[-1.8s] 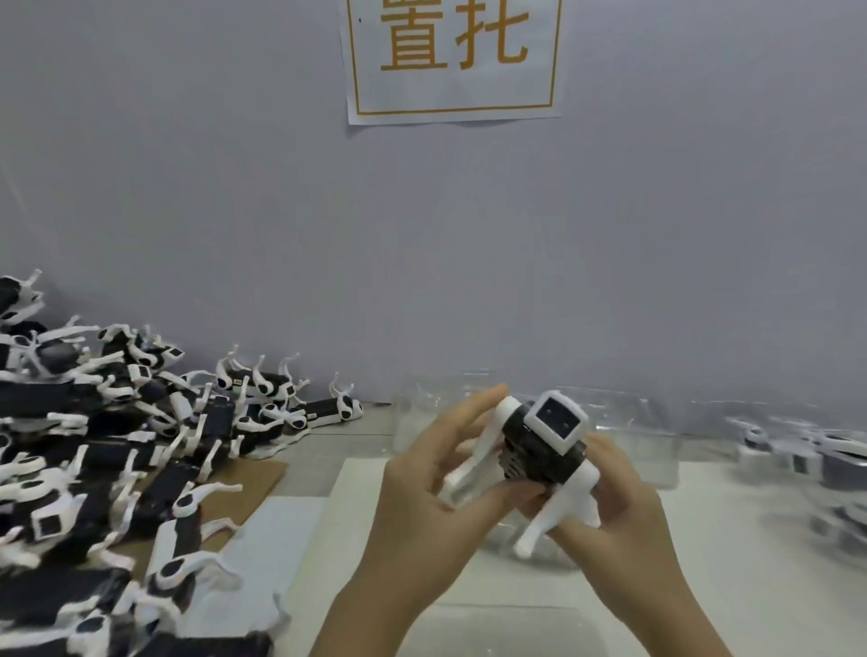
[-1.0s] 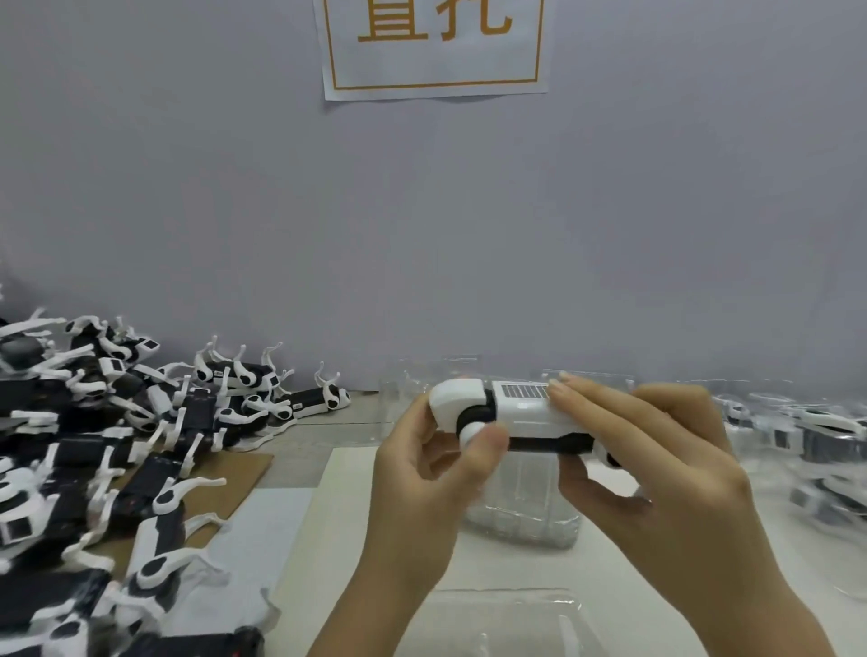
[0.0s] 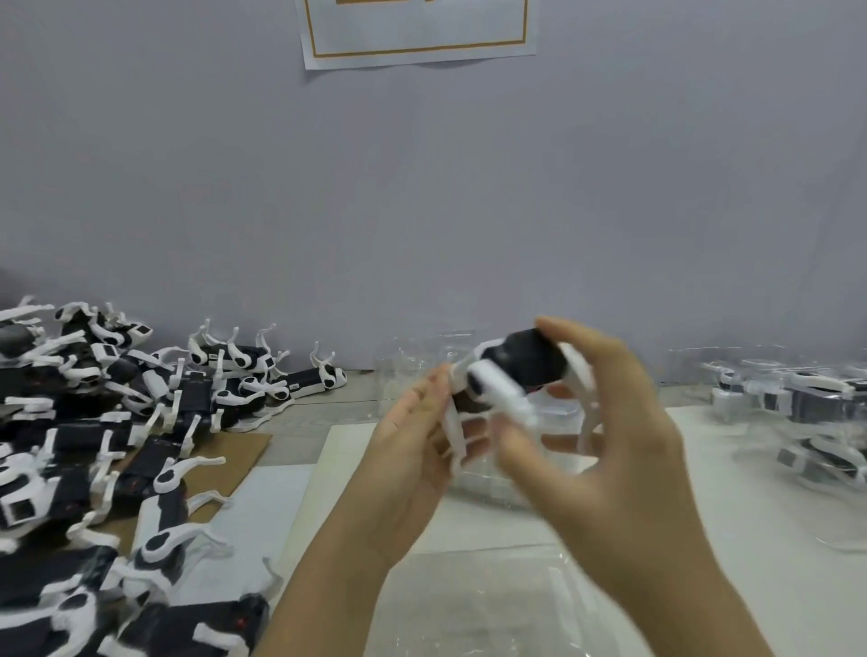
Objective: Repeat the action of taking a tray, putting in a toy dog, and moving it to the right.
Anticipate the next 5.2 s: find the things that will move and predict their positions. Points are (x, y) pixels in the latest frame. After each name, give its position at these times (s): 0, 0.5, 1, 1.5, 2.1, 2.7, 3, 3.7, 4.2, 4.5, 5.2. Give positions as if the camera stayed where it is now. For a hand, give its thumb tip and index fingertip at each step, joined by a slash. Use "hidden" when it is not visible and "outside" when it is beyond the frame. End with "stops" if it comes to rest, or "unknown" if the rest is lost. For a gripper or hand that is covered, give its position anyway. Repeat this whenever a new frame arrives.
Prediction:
black and white toy robot dog: (512, 368) (518, 419) (570, 369) (581, 363) (563, 385) (479, 575) (468, 600) (528, 557) (610, 510) (629, 527) (593, 514)
clear plastic tray: (481, 607) (481, 607) (475, 641) (459, 610) (491, 635) outside outside (531, 603) (629, 543) (720, 611) (595, 556)
left hand: (451, 385)/(467, 379) (463, 424)/(434, 376) (425, 546)/(440, 508) outside/(411, 477) (382, 576)/(381, 528) outside/(404, 521) outside/(400, 512) (487, 548)/(418, 448) (443, 394)/(466, 350) (655, 610)/(638, 507) (504, 470)/(487, 389)
right hand: (488, 441)/(520, 326) (532, 443)/(542, 393) (561, 407)/(593, 361) (571, 406)/(603, 349) (559, 425)/(573, 369) (504, 563)/(466, 526) (491, 601)/(458, 548) (593, 567)/(613, 473) (616, 535)/(545, 526) (608, 580)/(563, 585) (643, 523)/(667, 458)

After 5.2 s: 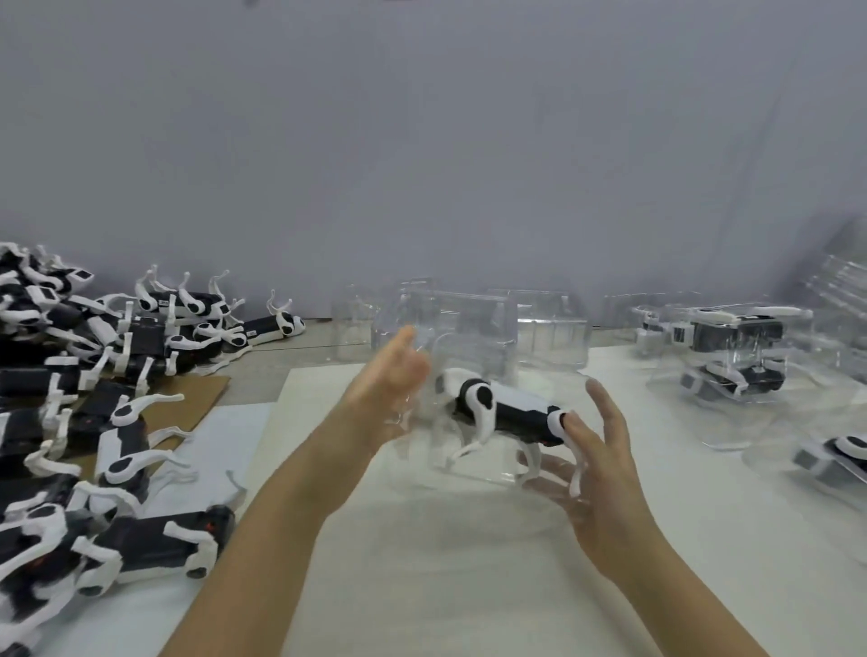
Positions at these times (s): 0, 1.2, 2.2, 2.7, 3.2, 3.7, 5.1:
black and white toy robot dog: (512, 412) outside outside outside hidden hidden hidden
clear plastic tray: (501, 427) outside outside outside hidden hidden hidden
clear plastic tray: (458, 320) (458, 320) (458, 320) (458, 320) (448, 330) (458, 310) (476, 368)
clear plastic tray: hidden hidden hidden hidden hidden (447, 310) (465, 362)
left hand: (433, 366)/(428, 315) outside/(774, 335) outside/(837, 395) (674, 389)/(676, 393) (437, 388)/(370, 336) (448, 396)/(398, 348) (446, 323)/(453, 301)
right hand: (554, 420)/(580, 372) outside outside outside (414, 341)/(430, 316) (436, 309)/(484, 316) (506, 298)/(471, 323)

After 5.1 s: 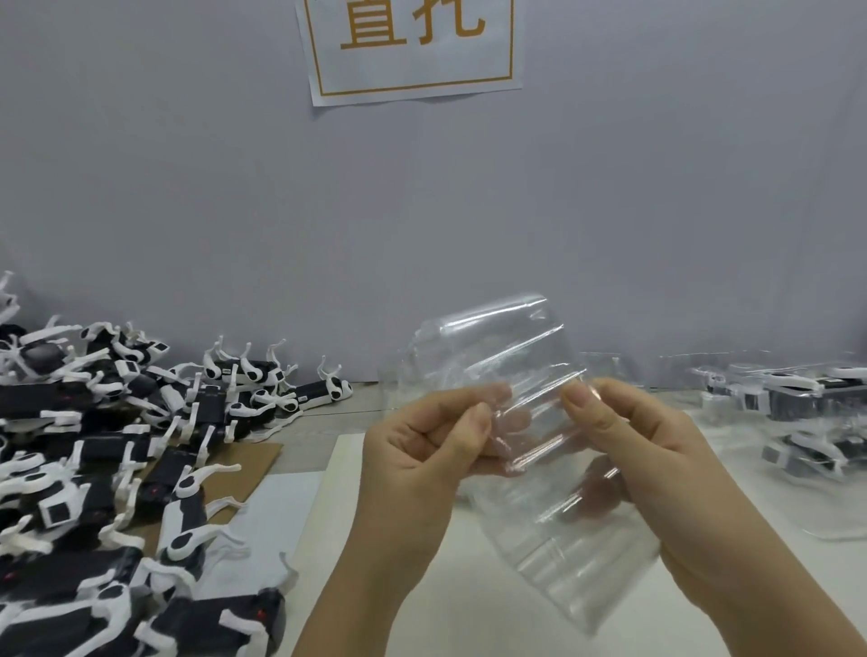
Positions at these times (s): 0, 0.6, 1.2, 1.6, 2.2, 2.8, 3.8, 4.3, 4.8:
clear plastic tray: (535, 454) (745, 321) (602, 600) (602, 600) (598, 633) (571, 539) (511, 553) stops
clear plastic tray: (528, 458) (425, 334) (489, 346) (501, 397) (495, 403) stops
black and white toy robot dog: (183, 522) (183, 522) (183, 522) (183, 522) (183, 522) (183, 522) hidden hidden (391, 334)
left hand: (507, 416)/(511, 391) (367, 360)/(372, 348) (454, 355)/(452, 352) (446, 380)/(416, 385) (426, 464)/(422, 461) (540, 493)/(540, 474) unknown
right hand: (569, 393)/(530, 411) (848, 353)/(767, 350) (516, 377)/(576, 294) (526, 446)/(535, 379) outside/(573, 647) (631, 514)/(579, 482) unknown

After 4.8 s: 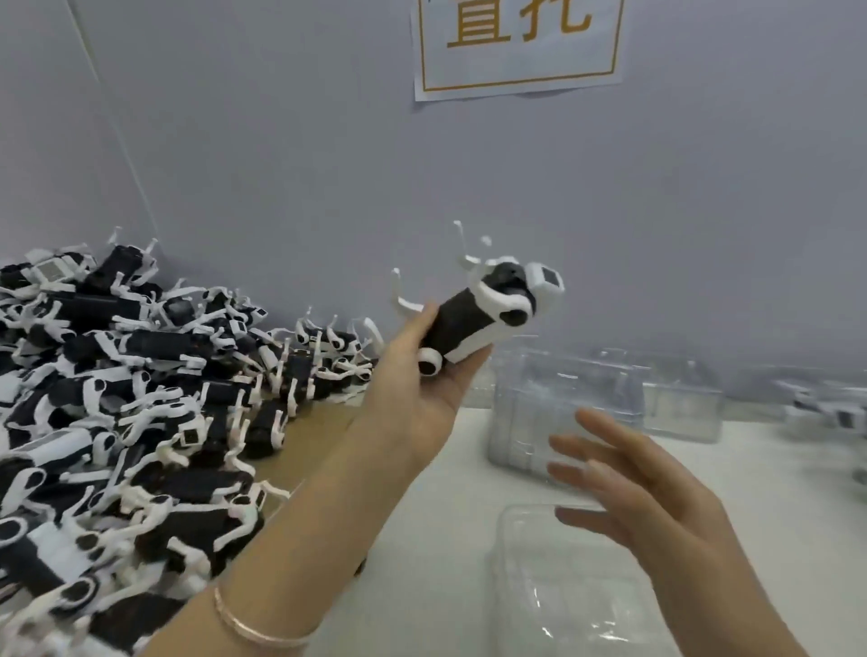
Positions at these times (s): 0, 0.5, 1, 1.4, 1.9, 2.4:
clear plastic tray: (576, 585) (620, 606) (602, 608) (593, 607) (604, 600) (603, 589)
black and white toy robot dog: (474, 314) (724, 400) (696, 453) (599, 510) (594, 559) (598, 557)
left hand: (442, 300)/(457, 307) outside/(553, 510) outside/(539, 508) (558, 633)/(506, 561) (546, 630)/(523, 480) (541, 510)/(506, 464)
right hand: (556, 478)/(567, 403) (739, 388)/(713, 362) (700, 431)/(691, 408) (578, 510)/(571, 471) (572, 556)/(561, 525) (678, 477)/(673, 434)

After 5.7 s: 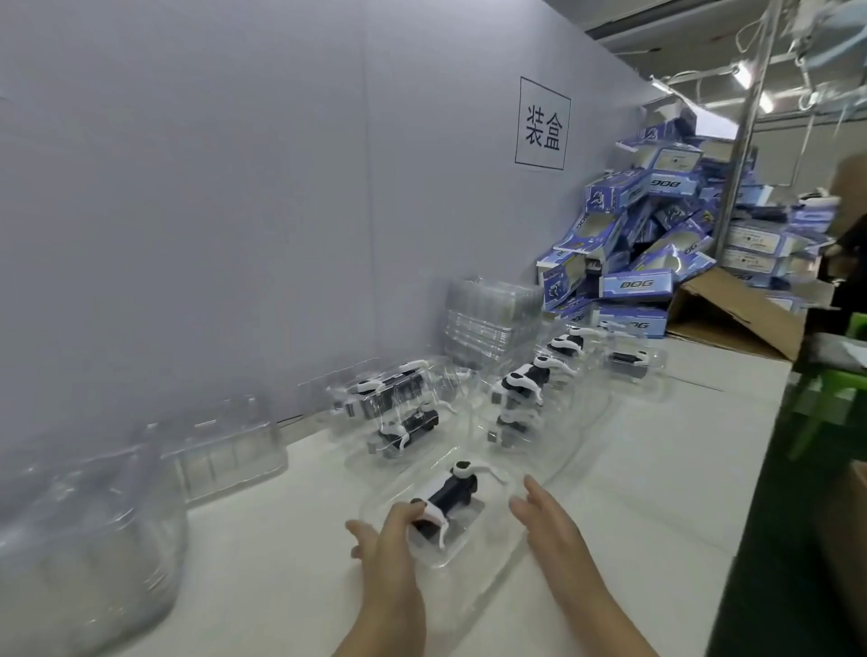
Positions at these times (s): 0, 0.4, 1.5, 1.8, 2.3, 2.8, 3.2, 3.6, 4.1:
clear plastic tray: (447, 522) (483, 465) (402, 488) hidden hidden hidden hidden hidden hidden
clear plastic tray: (15, 529) (15, 529) (15, 529) (33, 517) (6, 469) outside (65, 481) (225, 625) outside
black and white toy robot dog: (446, 501) (481, 445) (405, 473) hidden hidden hidden hidden hidden hidden
clear plastic tray: hidden hidden hidden hidden outside outside outside outside (2, 509)
left hand: (421, 506)/(353, 509) (463, 429)/(416, 452) (5, 645)/outside outside outside outside outside outside outside
right hand: (513, 504)/(523, 475) (521, 464)/(541, 439) outside/(1, 514) outside/(13, 549) outside outside outside outside (15, 528)/(60, 445)

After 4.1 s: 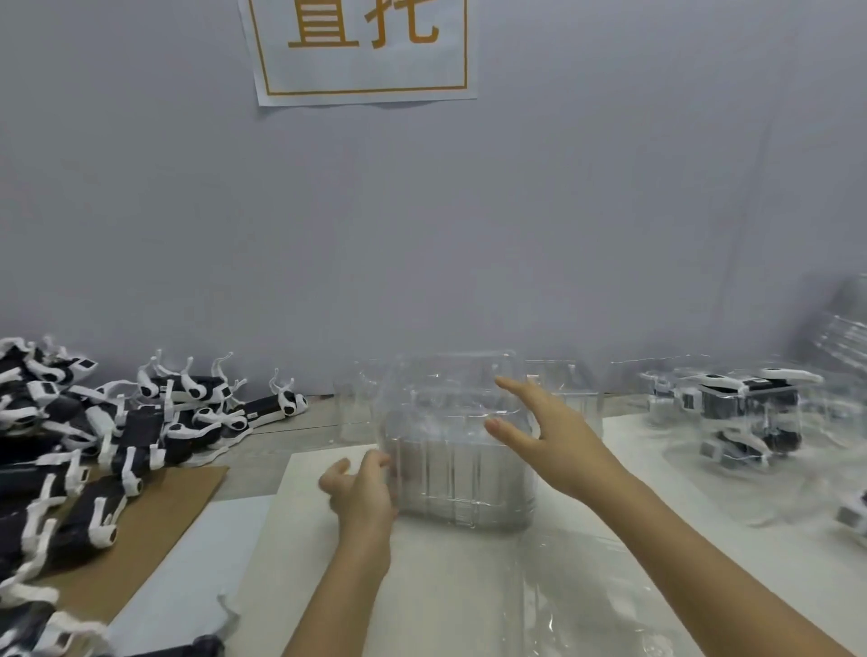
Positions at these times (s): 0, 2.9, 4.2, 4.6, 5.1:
clear plastic tray: (603, 603) (603, 603) (496, 647) (494, 639) (453, 649)
black and white toy robot dog: hidden (397, 505) (622, 421) (563, 460) (606, 422)
left hand: (378, 455)/(363, 455) (364, 477)/(428, 462) outside/(389, 561) outside/(467, 555) outside/(423, 632)
right hand: (481, 417)/(493, 366) (406, 555)/(367, 476) (636, 429)/(606, 405) (537, 498)/(563, 433) (582, 458)/(620, 400)

